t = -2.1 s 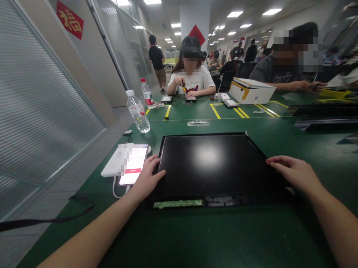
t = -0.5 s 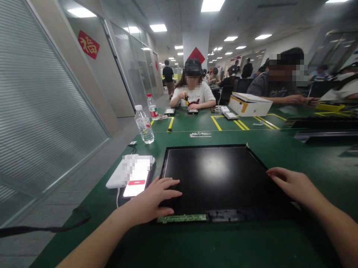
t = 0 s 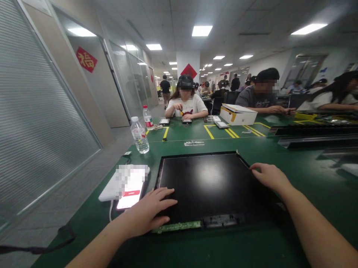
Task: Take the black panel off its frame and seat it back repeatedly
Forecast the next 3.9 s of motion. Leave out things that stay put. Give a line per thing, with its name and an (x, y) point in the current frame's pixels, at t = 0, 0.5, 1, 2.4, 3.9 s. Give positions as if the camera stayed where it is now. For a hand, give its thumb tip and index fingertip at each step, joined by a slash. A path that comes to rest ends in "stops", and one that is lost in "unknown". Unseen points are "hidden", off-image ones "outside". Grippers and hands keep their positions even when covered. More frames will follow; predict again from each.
left hand: (165, 218)/(179, 203) (165, 192)/(169, 183) (159, 194)/(169, 183) (163, 185)/(160, 173) (168, 189)/(166, 174)
right hand: (253, 170)/(250, 171) (257, 171)/(252, 172) (254, 175)/(247, 172) (261, 182)/(251, 173) (258, 180)/(249, 173)

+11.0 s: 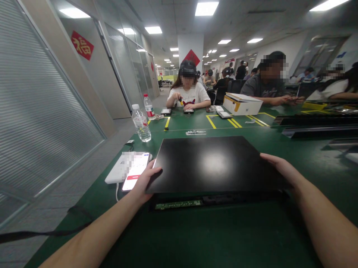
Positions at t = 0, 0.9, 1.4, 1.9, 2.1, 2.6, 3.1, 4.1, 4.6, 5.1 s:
black flat panel: (209, 161) (199, 158) (203, 163) (204, 163) (205, 163) (207, 164) stops
left hand: (164, 168)/(163, 158) (158, 164)/(155, 153) (163, 169)/(160, 158) (165, 172)/(164, 158) (169, 173)/(167, 158) (172, 173)/(170, 161) (170, 174)/(167, 161) (172, 174)/(171, 160) (172, 175)/(170, 162) (172, 175)/(169, 162)

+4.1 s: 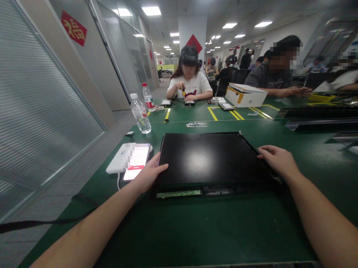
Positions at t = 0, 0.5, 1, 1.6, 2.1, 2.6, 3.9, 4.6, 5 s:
left hand: (172, 165)/(171, 151) (172, 166)/(171, 153) (172, 166)/(169, 153) (172, 166)/(169, 152) (172, 166)/(170, 152) (173, 166)/(170, 153) (167, 165)/(166, 156) stops

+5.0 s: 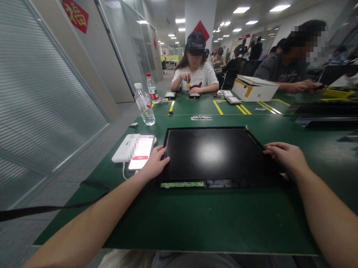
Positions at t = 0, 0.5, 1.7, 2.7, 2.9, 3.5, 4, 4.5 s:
left hand: (169, 157)/(170, 149) (173, 168)/(177, 155) (171, 178)/(185, 172) (164, 161)/(167, 157) (164, 160)/(167, 157) (163, 160)/(169, 158) (165, 160)/(169, 156) (167, 160)/(169, 157)

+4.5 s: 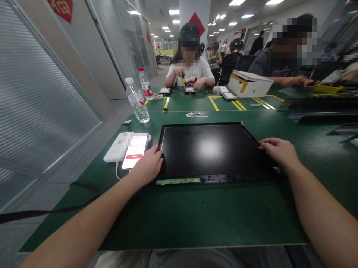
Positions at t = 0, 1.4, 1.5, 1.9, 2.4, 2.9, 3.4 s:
left hand: (162, 157)/(164, 155) (161, 153)/(164, 143) (162, 153)/(163, 143) (168, 154)/(162, 142) (168, 155)/(168, 143) (168, 154)/(169, 141) (169, 152)/(169, 138)

